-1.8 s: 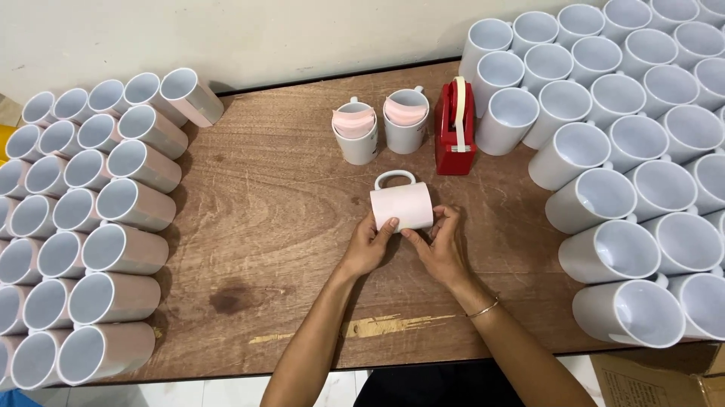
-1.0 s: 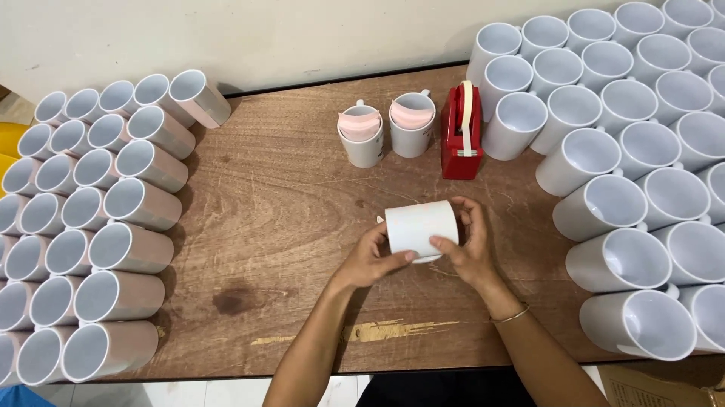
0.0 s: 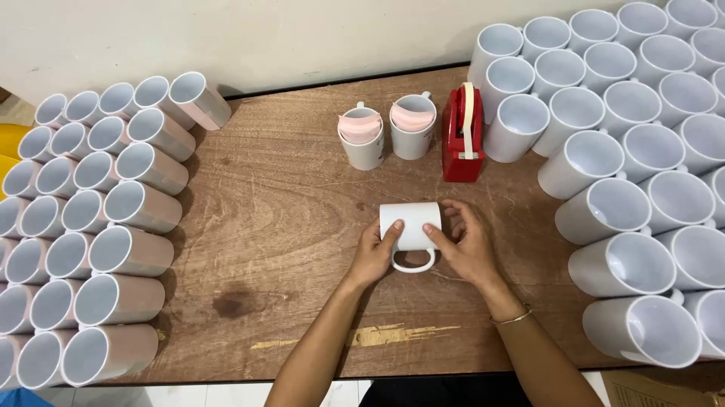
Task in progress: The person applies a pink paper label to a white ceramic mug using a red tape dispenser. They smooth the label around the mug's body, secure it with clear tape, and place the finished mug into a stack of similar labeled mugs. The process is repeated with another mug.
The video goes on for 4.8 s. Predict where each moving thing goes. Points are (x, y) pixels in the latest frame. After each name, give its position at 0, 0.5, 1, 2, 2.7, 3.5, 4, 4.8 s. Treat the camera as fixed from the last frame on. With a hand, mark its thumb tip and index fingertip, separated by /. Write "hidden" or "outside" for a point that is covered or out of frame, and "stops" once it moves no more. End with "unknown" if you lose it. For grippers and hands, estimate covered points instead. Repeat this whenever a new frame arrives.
pink paper label: hidden (404, 115) (406, 103) (416, 228) stops
left hand: (404, 220)/(409, 223) (400, 218)/(403, 223) (399, 217)/(403, 220) (397, 217)/(406, 222) (404, 218)/(409, 220) (410, 215)/(409, 220) (385, 211)/(406, 220) (395, 212)/(406, 233)
right hand: (426, 228)/(444, 202) (418, 111)/(420, 101) (420, 105)/(420, 104) (407, 214)/(399, 195) (414, 246)/(424, 205) (422, 241)/(430, 202) stops

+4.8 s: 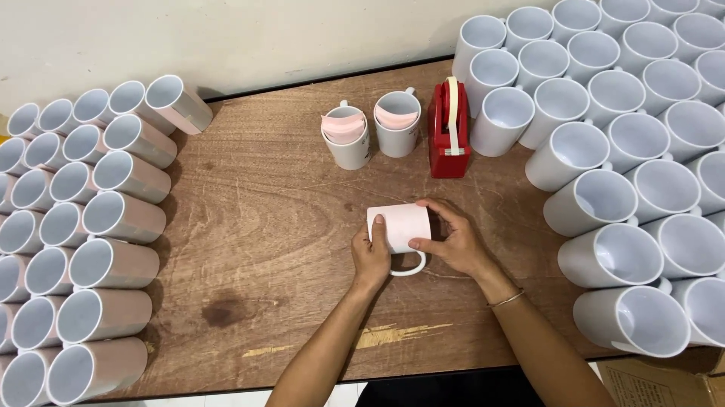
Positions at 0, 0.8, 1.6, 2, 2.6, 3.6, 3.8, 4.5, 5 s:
small piece of tape: hidden hidden (454, 137) (455, 147) (453, 157) (453, 160) (453, 160) (451, 172) (420, 234)
right hand: (410, 248)/(419, 204) (410, 246)/(418, 203) (455, 143)/(459, 140) (457, 154)/(464, 144) (456, 164)/(465, 156) (455, 162)/(471, 147) (455, 162)/(471, 148) (454, 174)/(472, 151) (419, 237)/(444, 216)

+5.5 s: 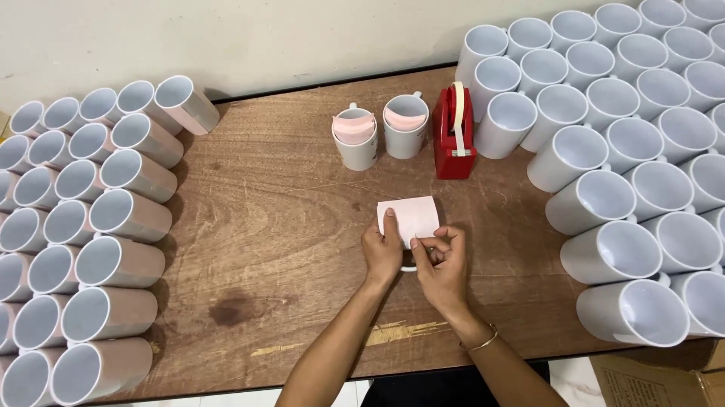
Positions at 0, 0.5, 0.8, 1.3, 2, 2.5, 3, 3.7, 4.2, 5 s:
white ceramic mug: (408, 224) (408, 223) (407, 223) (408, 223) (410, 225) (411, 225) (411, 225) (410, 225) (412, 226) (424, 239)
pink paper label: (408, 219) (409, 218) (408, 218) (409, 219) (411, 221) (411, 221) (412, 220) (411, 223) (413, 226) (426, 249)
left hand: (391, 211)/(400, 232) (391, 211)/(400, 234) (390, 211)/(399, 233) (391, 210)/(400, 233) (393, 207)/(405, 231) (397, 207)/(405, 228) (398, 207)/(406, 228) (398, 210)/(405, 229) (396, 216)/(401, 238) (412, 236)/(413, 257)
right hand: (415, 242)/(436, 233) (414, 238)/(431, 233) (411, 236)/(426, 233) (440, 227)/(445, 200) (428, 238)/(429, 199) (428, 239)/(428, 200) (428, 238)/(428, 199) (410, 243)/(427, 198) (418, 259)/(432, 198) (445, 252)/(446, 203)

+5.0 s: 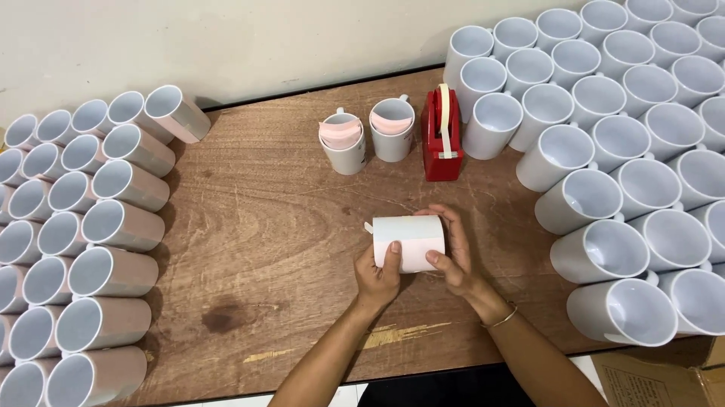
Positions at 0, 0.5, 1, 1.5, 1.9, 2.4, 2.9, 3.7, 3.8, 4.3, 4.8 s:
white ceramic mug: (408, 243) (410, 244) (402, 241) (391, 236) stops
pink paper label: (410, 253) (412, 254) (404, 249) (393, 242) (392, 242) (391, 242) (392, 247) stops
small piece of tape: hidden hidden hidden hidden hidden hidden hidden (449, 150) (449, 156) (446, 164) (436, 190)
left hand: (395, 240)/(398, 261) (398, 239)/(401, 258) (393, 232)/(399, 252) (381, 222)/(387, 241) (383, 223)/(388, 243) (384, 223)/(387, 240) (376, 231)/(382, 250) stops
right hand: (428, 256)/(430, 207) (430, 251)/(423, 214) (429, 239)/(418, 209) (409, 252)/(413, 220) (405, 249)/(411, 222) (403, 248)/(412, 220) (449, 160)/(456, 153) (451, 155)/(454, 146) (449, 159)/(457, 149) (446, 169)/(456, 162) (436, 191)/(442, 181)

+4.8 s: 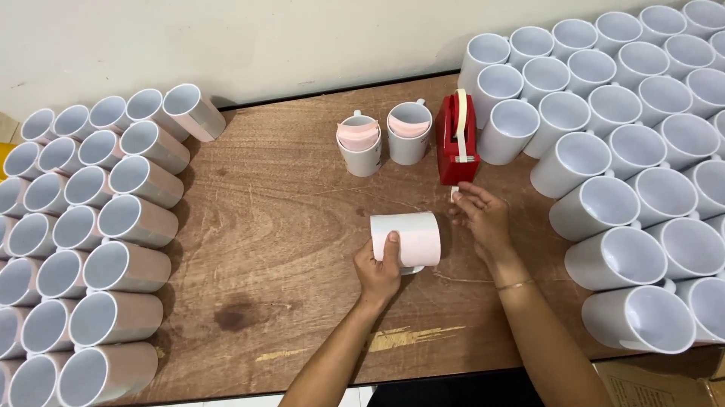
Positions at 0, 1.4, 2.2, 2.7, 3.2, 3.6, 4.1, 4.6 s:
white ceramic mug: (406, 240) (419, 237) (424, 244) (445, 285) (331, 270) (103, 214) (66, 132) (63, 112)
pink paper label: (408, 249) (412, 254) (413, 258) (429, 294) (360, 272) hidden hidden hidden
small piece of tape: (454, 193) (416, 238) hidden hidden hidden hidden hidden hidden
left hand: (394, 233)/(398, 253) (397, 238)/(399, 262) (399, 242)/(401, 268) (425, 266)/(410, 290) (376, 276)/(321, 242) (264, 211)/(217, 200) (219, 170)/(179, 171) (205, 156)/(168, 154)
right hand: (454, 194)/(460, 185) (415, 245)/(417, 235) (419, 249)/(416, 230) (451, 298)/(422, 245) (360, 288)/(367, 214) (247, 229)/(235, 174) (205, 186)/(200, 136) (198, 173)/(201, 125)

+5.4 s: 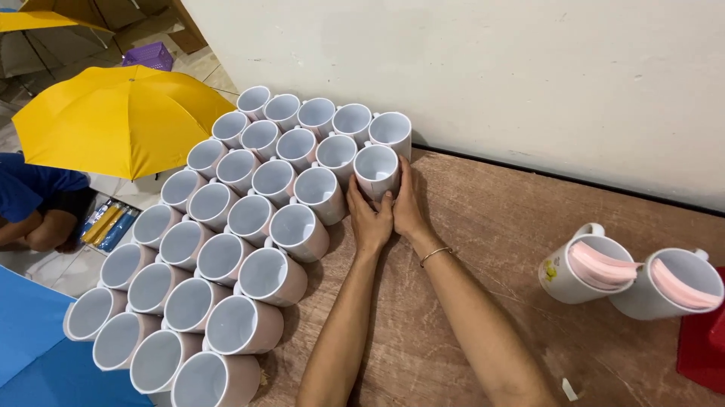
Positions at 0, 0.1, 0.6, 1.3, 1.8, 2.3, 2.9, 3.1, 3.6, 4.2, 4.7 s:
white ceramic mug: (376, 172) (380, 171) (507, 278) stops
white ceramic mug: outside outside outside (570, 262) (622, 387) outside outside stops
pink paper label: hidden hidden hidden hidden hidden hidden hidden hidden hidden (629, 280) (687, 278)
left hand: (389, 195)/(353, 175) (391, 195)/(351, 174) (406, 270)/(358, 243) (624, 317)/(625, 310) outside outside outside outside outside outside outside
right hand: (379, 198)/(401, 158) (381, 206)/(402, 160) (442, 321)/(444, 264) (691, 376)/(674, 340) outside outside outside outside outside (648, 285)/(637, 282) (714, 284)/(700, 267)

